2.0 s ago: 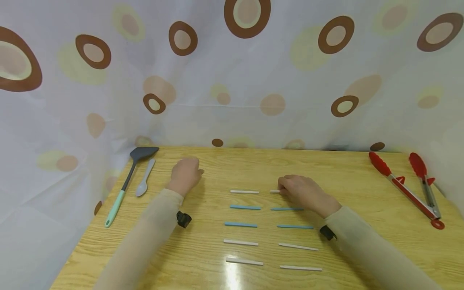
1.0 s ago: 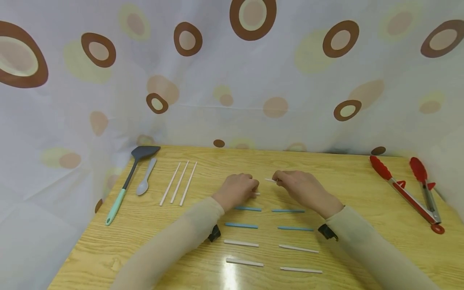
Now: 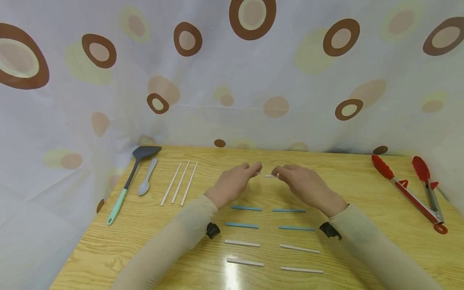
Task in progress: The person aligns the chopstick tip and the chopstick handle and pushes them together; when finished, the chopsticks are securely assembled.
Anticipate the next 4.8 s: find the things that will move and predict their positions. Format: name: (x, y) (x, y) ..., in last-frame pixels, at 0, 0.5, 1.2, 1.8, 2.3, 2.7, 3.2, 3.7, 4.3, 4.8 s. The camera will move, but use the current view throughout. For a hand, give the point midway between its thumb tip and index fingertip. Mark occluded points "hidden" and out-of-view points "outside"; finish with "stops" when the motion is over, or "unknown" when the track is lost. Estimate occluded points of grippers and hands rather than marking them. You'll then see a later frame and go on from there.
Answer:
white chopstick tip: (275, 176) (273, 174) (273, 176) (272, 177) (271, 177) (270, 178) (269, 178) (268, 178) (266, 180) (265, 168)
left hand: (259, 174) (259, 174) (259, 175) (260, 175) (259, 177) (260, 177) (259, 176) (255, 177) (260, 184) (252, 180)

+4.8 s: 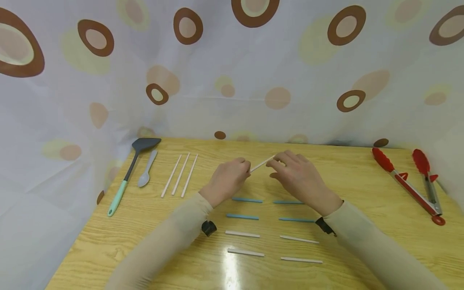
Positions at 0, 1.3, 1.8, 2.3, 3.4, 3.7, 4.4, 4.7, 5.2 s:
white chopstick handle: (252, 170) (194, 187) stops
white chopstick tip: (266, 161) (206, 162) (202, 164) stops
blue chopstick handle: (247, 201) (247, 201) (247, 201) (247, 201) (247, 201) (247, 201) (252, 201) (251, 196) (248, 187)
blue chopstick tip: (289, 202) (289, 202) (289, 202) (289, 202) (283, 201) (283, 196) (277, 193) (277, 187) (276, 182)
left hand: (253, 173) (206, 171) (205, 171) (203, 172) (211, 170) (237, 177) (254, 198) (253, 194) (252, 186)
right hand: (273, 170) (285, 196) (287, 198) (288, 200) (289, 198) (290, 194) (285, 189) (285, 185) (286, 180)

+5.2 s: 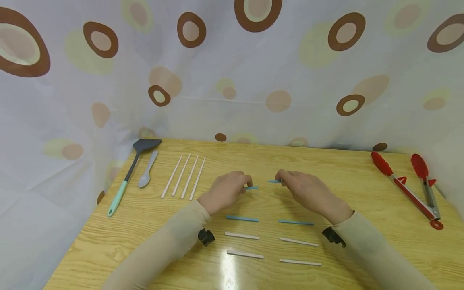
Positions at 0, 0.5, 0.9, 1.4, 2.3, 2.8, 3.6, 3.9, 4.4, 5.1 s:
blue chopstick handle: (248, 188) (249, 185) (250, 177) (251, 176) (254, 176) (256, 177) (259, 178) (257, 182) (260, 180) (216, 188)
blue chopstick tip: (278, 182) (277, 177) (276, 175) (275, 175) (275, 176) (275, 178) (271, 177) (269, 180) (268, 176) (232, 161)
left hand: (253, 188) (254, 184) (256, 178) (257, 177) (257, 176) (258, 176) (258, 178) (259, 183) (263, 181) (232, 172)
right hand: (286, 182) (283, 178) (281, 176) (281, 177) (283, 176) (283, 179) (284, 177) (279, 178) (274, 177) (280, 197)

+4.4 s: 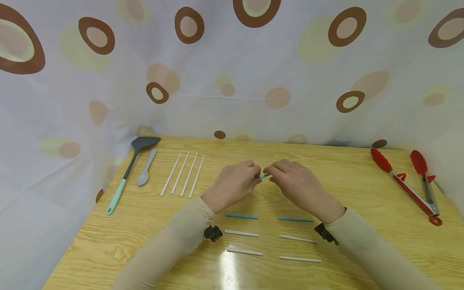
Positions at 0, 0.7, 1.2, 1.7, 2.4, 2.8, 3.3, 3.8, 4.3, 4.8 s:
blue chopstick handle: (260, 178) (216, 186) (207, 187) (206, 189) stops
blue chopstick tip: (268, 174) (231, 159) (216, 162) (214, 164) stops
blue chopstick handle: (241, 216) (241, 216) (241, 216) (241, 216) (241, 216) (241, 216) (241, 216) (249, 214) (253, 196) (256, 183)
blue chopstick tip: (296, 219) (296, 219) (296, 219) (296, 219) (288, 219) (287, 217) (290, 210) (288, 204) (283, 196) (280, 189)
left hand: (262, 179) (231, 170) (217, 171) (217, 174) (217, 172) (221, 170) (252, 199) (250, 208) (257, 194) (259, 184)
right hand: (274, 175) (280, 195) (289, 214) (291, 215) (293, 216) (293, 213) (294, 203) (292, 201) (288, 195) (285, 188)

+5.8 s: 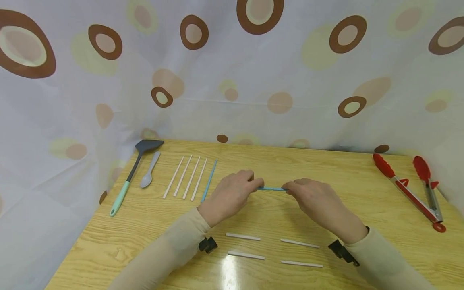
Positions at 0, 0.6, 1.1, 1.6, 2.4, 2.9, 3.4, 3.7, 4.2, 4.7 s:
blue chopstick handle: (261, 188) (264, 190) (264, 190) (264, 190) (265, 195) (264, 193) (265, 195) (264, 195) (259, 188) (226, 194)
blue chopstick tip: (281, 189) (280, 190) (279, 190) (279, 190) (279, 194) (279, 193) (279, 195) (278, 195) (275, 179) (243, 168)
left hand: (263, 188) (260, 188) (259, 186) (260, 187) (263, 193) (261, 191) (262, 193) (263, 196) (259, 191) (240, 182)
right hand: (289, 190) (292, 190) (293, 188) (292, 189) (294, 193) (294, 192) (292, 194) (292, 194) (284, 189) (286, 213)

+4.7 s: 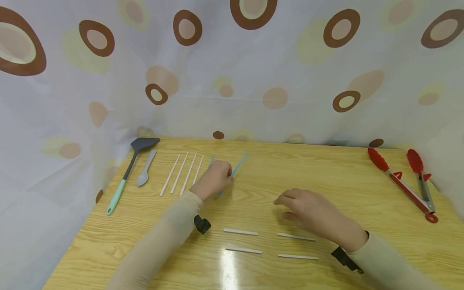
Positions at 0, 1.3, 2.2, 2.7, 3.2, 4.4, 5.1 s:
blue chopstick handle: (223, 190) (213, 191) (212, 185) stops
blue chopstick tip: (239, 164) (218, 165) stops
white chopstick handle: (241, 232) (241, 232) (241, 232) (247, 234) (254, 206) (260, 186) (263, 186)
white chopstick tip: (297, 237) (286, 232) (286, 222) (286, 221) (285, 207) (280, 187) (276, 185)
left hand: (236, 178) (220, 178) (251, 202) (246, 226) (255, 205) (262, 185) (257, 184)
right hand: (282, 208) (290, 229) (292, 219) (289, 218) (292, 205) (286, 187) (291, 185)

